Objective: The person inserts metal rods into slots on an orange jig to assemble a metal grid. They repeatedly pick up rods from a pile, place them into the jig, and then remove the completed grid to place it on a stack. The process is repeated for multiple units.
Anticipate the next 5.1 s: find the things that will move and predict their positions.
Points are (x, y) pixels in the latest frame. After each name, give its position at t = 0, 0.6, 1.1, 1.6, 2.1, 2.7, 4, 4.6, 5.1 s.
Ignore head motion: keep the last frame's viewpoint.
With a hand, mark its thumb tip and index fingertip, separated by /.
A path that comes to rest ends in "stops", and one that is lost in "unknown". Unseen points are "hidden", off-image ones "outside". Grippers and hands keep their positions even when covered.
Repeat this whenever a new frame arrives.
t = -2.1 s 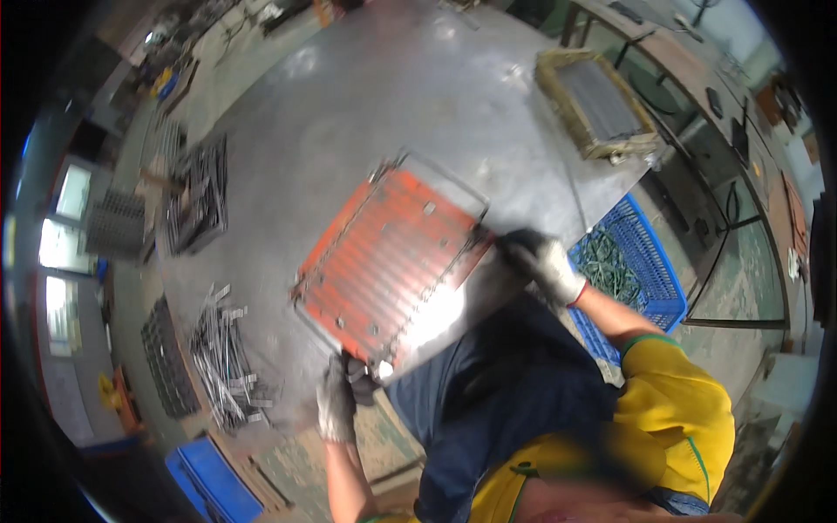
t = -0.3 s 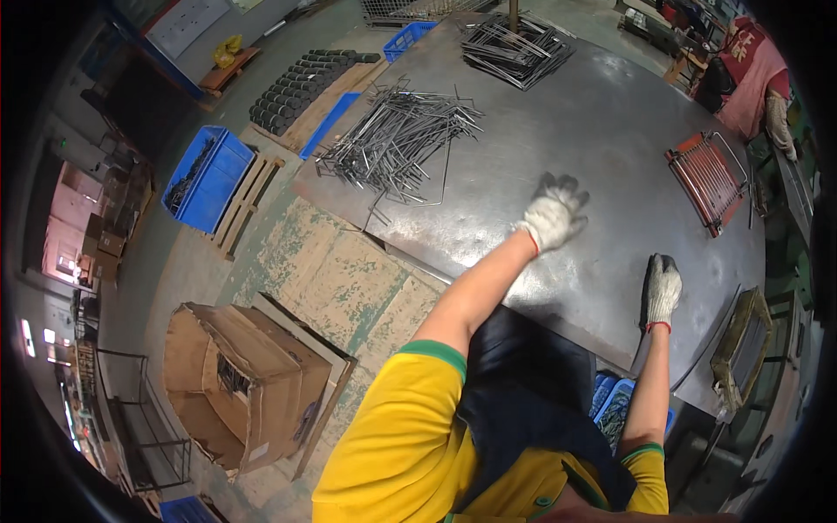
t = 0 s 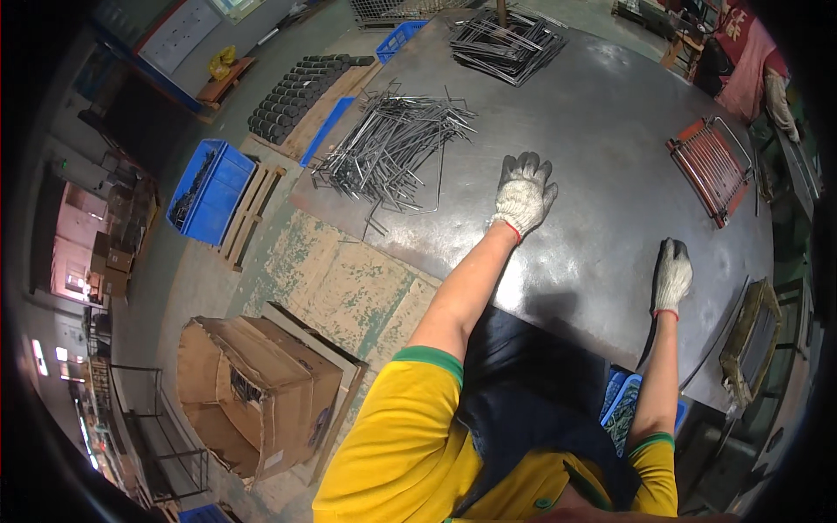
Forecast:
left hand: (555, 187)/(548, 168) (552, 182)/(547, 165) (551, 183)/(548, 169) (550, 182)/(546, 170) (550, 175)/(546, 162) (551, 174)/(546, 160) (548, 173)/(544, 159) (547, 174)/(544, 157) (547, 166)/(543, 150)

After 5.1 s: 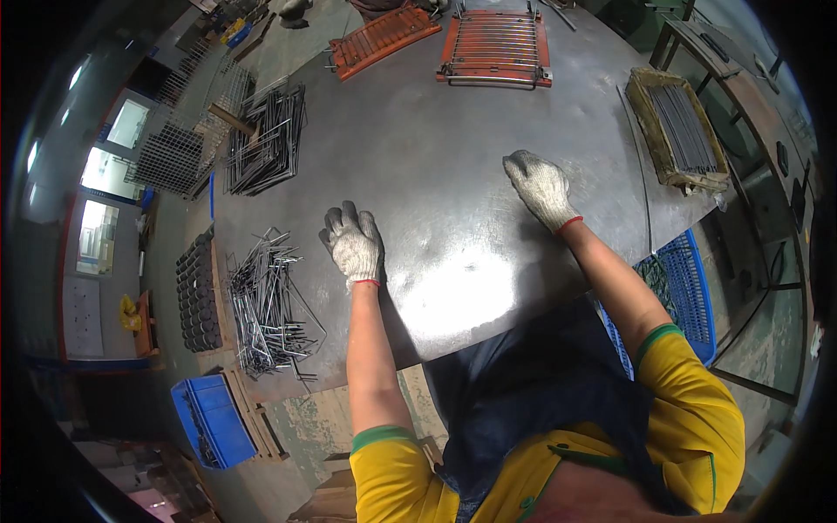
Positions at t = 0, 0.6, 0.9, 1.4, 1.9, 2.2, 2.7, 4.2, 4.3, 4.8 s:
orange jig with metal handles: (383, 39) (383, 39) (383, 39) (383, 39) (383, 39) (383, 39) (383, 39) (390, 164) (406, 187) (418, 214)
left hand: (364, 215)/(351, 206) (359, 198)/(343, 192) (347, 186)/(334, 189) (350, 181)/(336, 182) (350, 184)/(340, 185) (350, 184)/(340, 185) (349, 184)/(340, 186) (354, 239)/(344, 232) (357, 256)/(351, 247) (359, 281)/(355, 268)
right hand: (507, 165)/(512, 164) (511, 169)/(511, 163) (521, 176)/(507, 162) stops

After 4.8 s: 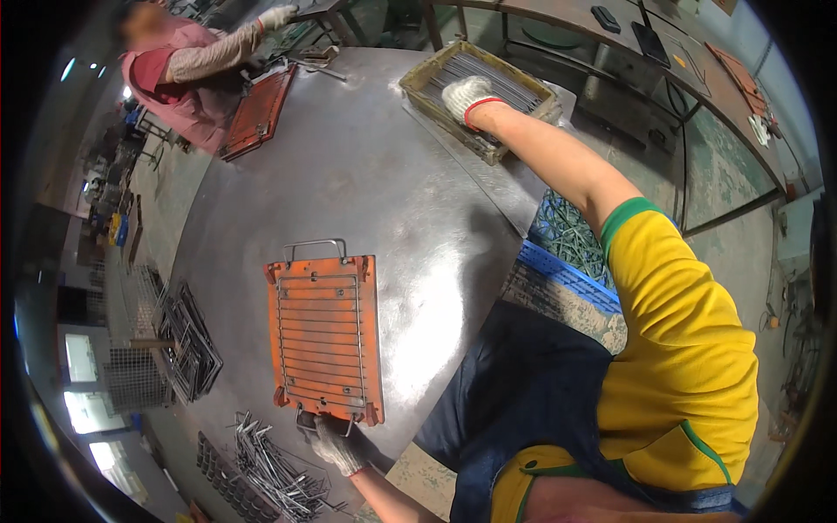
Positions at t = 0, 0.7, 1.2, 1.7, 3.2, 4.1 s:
orange jig with metal handles: (324, 339) (340, 331) (347, 321) (342, 320) (342, 320) (354, 324)
bundle of straight metal rods: hidden (463, 87) (395, 182) (356, 356) (331, 295) (342, 317)
left hand: (318, 417)/(310, 408) (313, 409)/(304, 408) (294, 394)/(270, 399) (372, 352)/(363, 330) (340, 295)/(343, 300) (359, 323)/(338, 299)
right hand: (461, 106)/(461, 103) (459, 90)/(470, 93) (383, 176)/(376, 174) (391, 367)/(389, 352) (374, 339)/(370, 331) (386, 241)/(383, 239)

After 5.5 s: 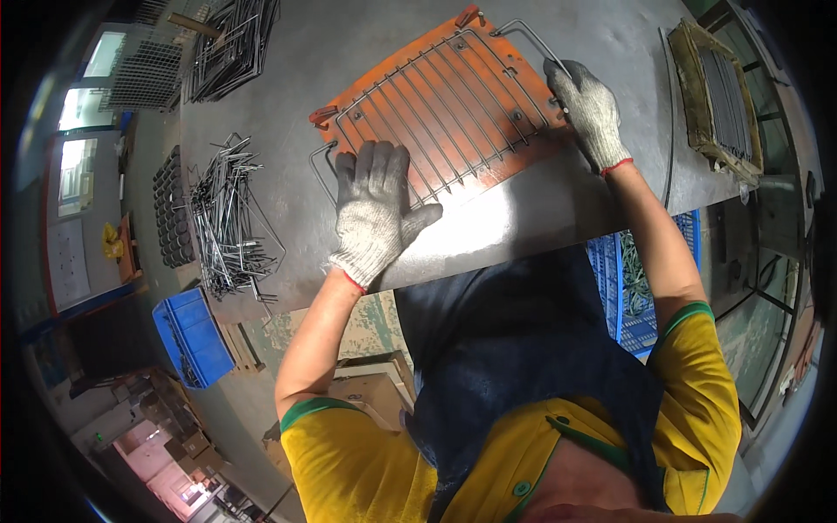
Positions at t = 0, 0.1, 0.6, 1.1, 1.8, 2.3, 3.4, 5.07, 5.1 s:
metal rod with bent ends: hidden hidden hidden (257, 213) (518, 110) (526, 87) (480, 97) stops
metal rod with bent ends: hidden hidden hidden hidden hidden hidden (216, 210) (316, 200) (348, 207)
thin bent metal wire: hidden hidden hidden hidden hidden hidden hidden (290, 140) (278, 165)
left hand: (435, 208)/(403, 151) (429, 197)/(401, 146) (349, 166)/(320, 148) (238, 188)/(245, 187) (514, 93)/(522, 104) (524, 100)/(503, 76) (219, 200)/(213, 208) (242, 180)/(262, 169) (278, 173)/(297, 164)
right hand: (555, 68)/(554, 73) (557, 68)/(555, 74) (569, 88)/(566, 87) (578, 85)/(574, 72) (550, 171)/(549, 146) (541, 171)/(536, 144) (573, 118)/(569, 97) (415, 244)/(406, 222) (413, 240)/(407, 218)

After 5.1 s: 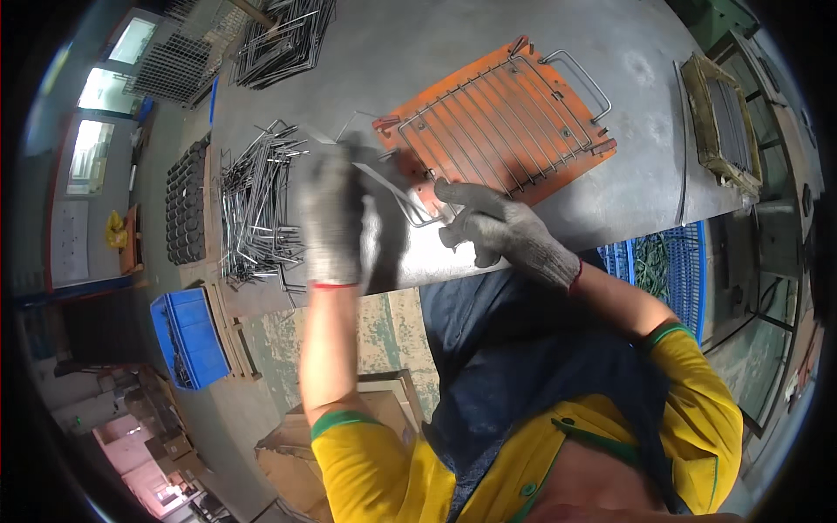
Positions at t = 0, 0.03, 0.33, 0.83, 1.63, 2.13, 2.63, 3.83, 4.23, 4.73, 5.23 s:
orange jig with metal handles: (497, 131) (497, 131) (497, 131) (497, 131) (492, 143) (556, 43) (562, 15) stops
metal rod with bent ends: (379, 180) (410, 191) (441, 175) (442, 181) hidden hidden hidden hidden hidden hidden hidden
thin bent metal wire: (343, 131) (328, 153) (328, 153) (328, 153) (328, 153) (328, 153) (346, 141) (303, 225) stops
left hand: (308, 148)/(326, 144) (346, 148)/(363, 145) (435, 155)/(424, 148) (446, 173)/(431, 154) (407, 202)/(421, 223) (539, 73)/(546, 96) (333, 182)/(328, 177) (371, 147)/(361, 134) (365, 142)/(356, 131) (361, 125)/(349, 120) (360, 122)/(350, 119)
right hand: (469, 234)/(458, 215) (469, 228)/(460, 211) (479, 223)/(468, 216) (464, 238)/(463, 222) (601, 191)/(595, 179) (600, 191)/(595, 177) (603, 184)/(596, 173) (581, 107)/(584, 109) stops

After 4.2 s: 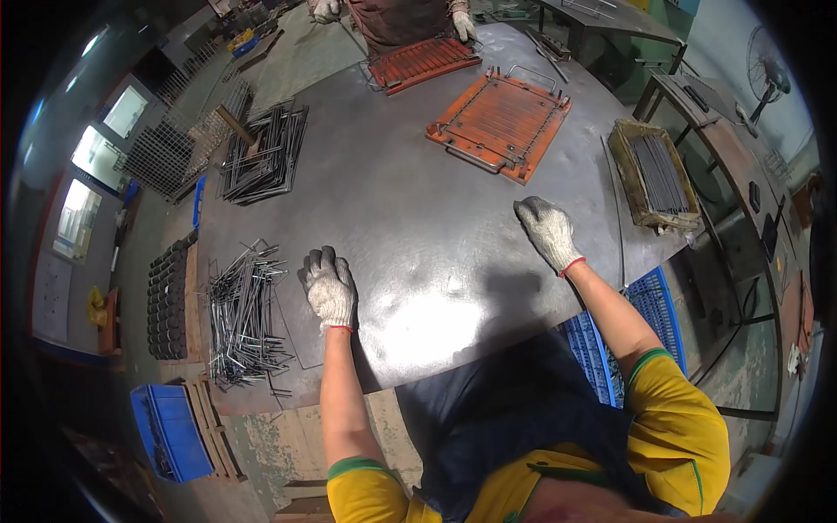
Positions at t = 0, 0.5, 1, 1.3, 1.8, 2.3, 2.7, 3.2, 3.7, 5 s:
orange jig with metal handles: (422, 63) (422, 63) (422, 63) (422, 63) (422, 63) (396, 103) (429, 102) (525, 191) (501, 248) (534, 248)
left hand: (341, 261)/(332, 251) (336, 246)/(326, 240) (336, 243)/(326, 239) (336, 244)/(326, 240) (336, 238)/(326, 238) (358, 161)/(329, 185) (355, 168)/(348, 177) (346, 291)/(313, 288) (354, 335)/(338, 339) (344, 314)/(323, 305)
right hand: (521, 210)/(524, 209) (522, 212)/(523, 209) (521, 211)/(524, 209) (521, 211)/(523, 209) (522, 217)/(519, 209) (521, 217)/(521, 214) (516, 215)/(517, 215) (634, 158)/(643, 163) (636, 173)/(634, 167) (634, 174)/(637, 176)

